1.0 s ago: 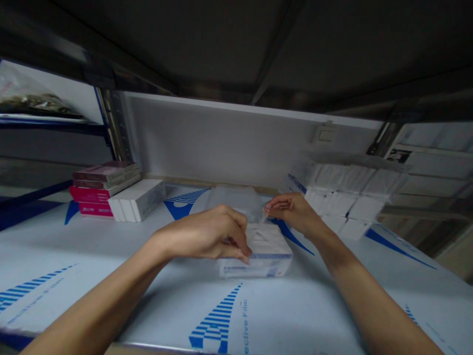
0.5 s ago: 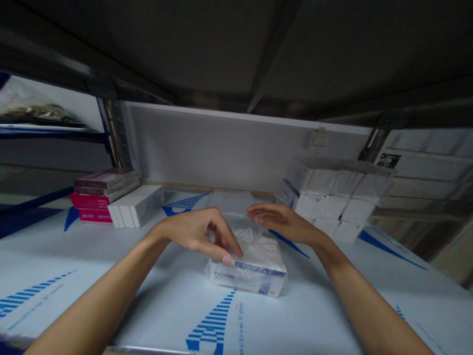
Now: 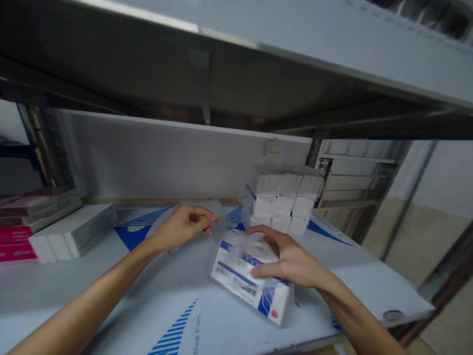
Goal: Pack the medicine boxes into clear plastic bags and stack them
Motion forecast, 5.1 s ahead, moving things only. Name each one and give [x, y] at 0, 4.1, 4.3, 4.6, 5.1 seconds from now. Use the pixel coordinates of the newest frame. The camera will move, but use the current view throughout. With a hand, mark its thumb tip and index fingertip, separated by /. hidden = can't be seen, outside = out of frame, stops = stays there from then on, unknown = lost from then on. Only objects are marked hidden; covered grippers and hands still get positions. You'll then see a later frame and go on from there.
bagged blue and white medicine boxes: [253, 276] [295, 251] stops
left hand: [219, 218]/[218, 228] [188, 237]/[194, 234] [179, 231]/[185, 225] [179, 237]/[188, 223] [181, 229]/[184, 230]

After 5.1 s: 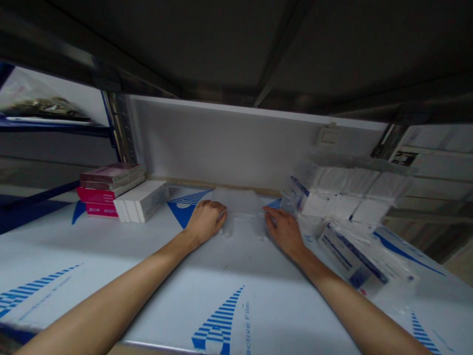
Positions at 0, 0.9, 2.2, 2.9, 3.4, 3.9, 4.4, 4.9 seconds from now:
clear plastic bag: [242, 212] [242, 214] [243, 215] [245, 214] [245, 215] [247, 221] [247, 236] [247, 260]
left hand: [225, 213]/[226, 215] [229, 212]/[227, 214] [219, 216]/[241, 201] [216, 214]/[228, 206] [211, 215]/[230, 202] [216, 214]/[231, 202] [217, 251]/[225, 222] [220, 274]/[230, 240]
right hand: [267, 216]/[262, 208] [263, 217]/[264, 225] [270, 227]/[255, 226] [274, 222]/[264, 213] [275, 224]/[261, 207] [269, 229]/[261, 212] [276, 248]/[267, 229] [277, 277]/[262, 245]

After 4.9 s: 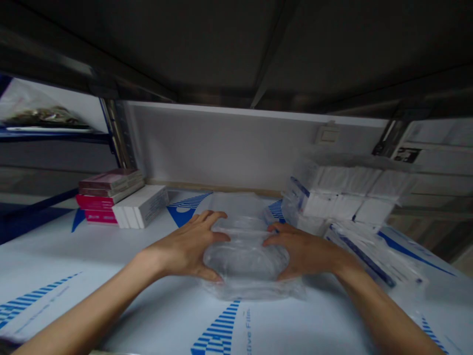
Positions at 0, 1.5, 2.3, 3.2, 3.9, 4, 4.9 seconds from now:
clear plastic bag: [248, 264] [249, 272] [249, 272] [249, 272] [248, 267] [248, 265] [247, 250]
stack of white and blue medicine boxes: [140, 206] [146, 205] [259, 234] [253, 252] [252, 257] stops
left hand: [219, 280]/[230, 244] [152, 208]/[155, 197] [213, 249]/[233, 230] [223, 263]/[227, 199] [198, 279]/[203, 269] [196, 271]/[195, 269] [210, 217]/[201, 216]
right hand: [278, 282]/[262, 249] [201, 226]/[195, 216] [283, 235]/[277, 213] [282, 288]/[269, 233] [291, 268]/[281, 237] [294, 258]/[287, 245] [294, 182]/[303, 211]

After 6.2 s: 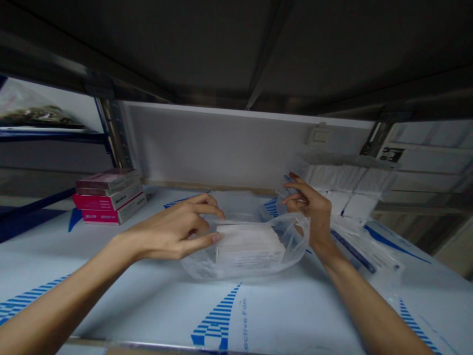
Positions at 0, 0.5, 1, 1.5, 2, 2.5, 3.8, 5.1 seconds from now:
clear plastic bag: [246, 248] [246, 247] [249, 245] [249, 244] [247, 245] [247, 247] [253, 254] [370, 224]
stack of white and blue medicine boxes: [248, 247] [248, 247] [248, 247] [248, 247] [248, 247] [248, 247] [248, 247] [375, 228]
left hand: [219, 238]/[198, 251] [217, 232]/[212, 244] [203, 186]/[224, 215] [270, 206]/[267, 231] [261, 203]/[259, 213] [256, 219]/[260, 218] [246, 291]/[250, 283] unknown
right hand: [290, 199]/[283, 189] [302, 194]/[296, 190] [284, 215]/[286, 215] [253, 201]/[251, 193] [260, 213]/[261, 212] [255, 218]/[258, 207] [259, 218]/[252, 221] [363, 211]/[372, 196]

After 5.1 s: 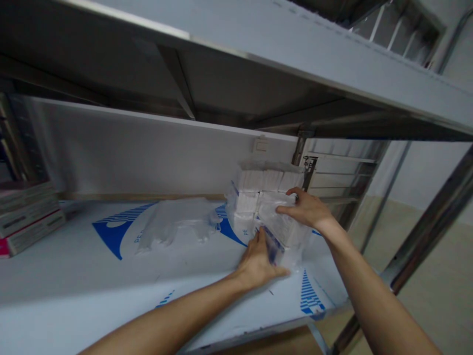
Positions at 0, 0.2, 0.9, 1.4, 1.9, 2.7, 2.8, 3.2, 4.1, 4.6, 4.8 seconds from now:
bagged blue and white medicine boxes: [278, 248] [281, 248] [268, 245] stops
clear plastic bag: [282, 217] [282, 217] [273, 221] stops
stack of white and blue medicine boxes: [283, 219] [283, 219] [273, 222] stops
right hand: [277, 207]/[286, 195] [275, 205]/[284, 193] [259, 205]/[264, 184] [199, 214]/[196, 212] [204, 225]/[202, 219] [210, 224]/[201, 222] [206, 224]/[202, 224] [211, 225]/[201, 214] [216, 225]/[206, 216] [213, 224]/[206, 217] [209, 224]/[204, 217]

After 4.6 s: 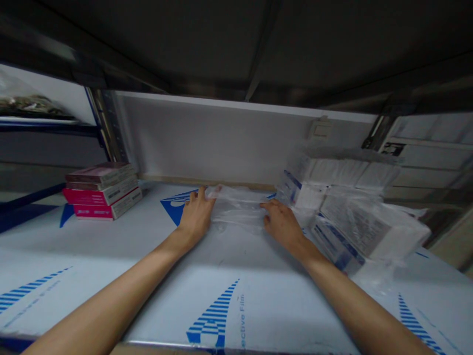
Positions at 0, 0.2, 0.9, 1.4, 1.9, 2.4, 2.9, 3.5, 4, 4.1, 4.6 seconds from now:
clear plastic bag: [238, 207] [239, 207] [238, 211] [240, 221] [237, 252] [238, 258] stops
light pink medicine box: [98, 173] [98, 173] [98, 173] [98, 173] [98, 173] [98, 173] [98, 173] [97, 169] [190, 172] [217, 178] [243, 196]
left hand: [201, 207]/[218, 189] [209, 205]/[216, 199] [215, 205]/[217, 201] [215, 226]/[217, 217] unknown
right hand: [269, 215]/[260, 206] [265, 214]/[258, 206] [264, 214]/[253, 208] [263, 233]/[257, 216] [271, 274]/[255, 242] [245, 235]/[242, 228] [172, 230]/[168, 233] [128, 225]/[129, 228] [219, 184]/[226, 176] [234, 188]/[238, 173] [262, 196]/[262, 206]

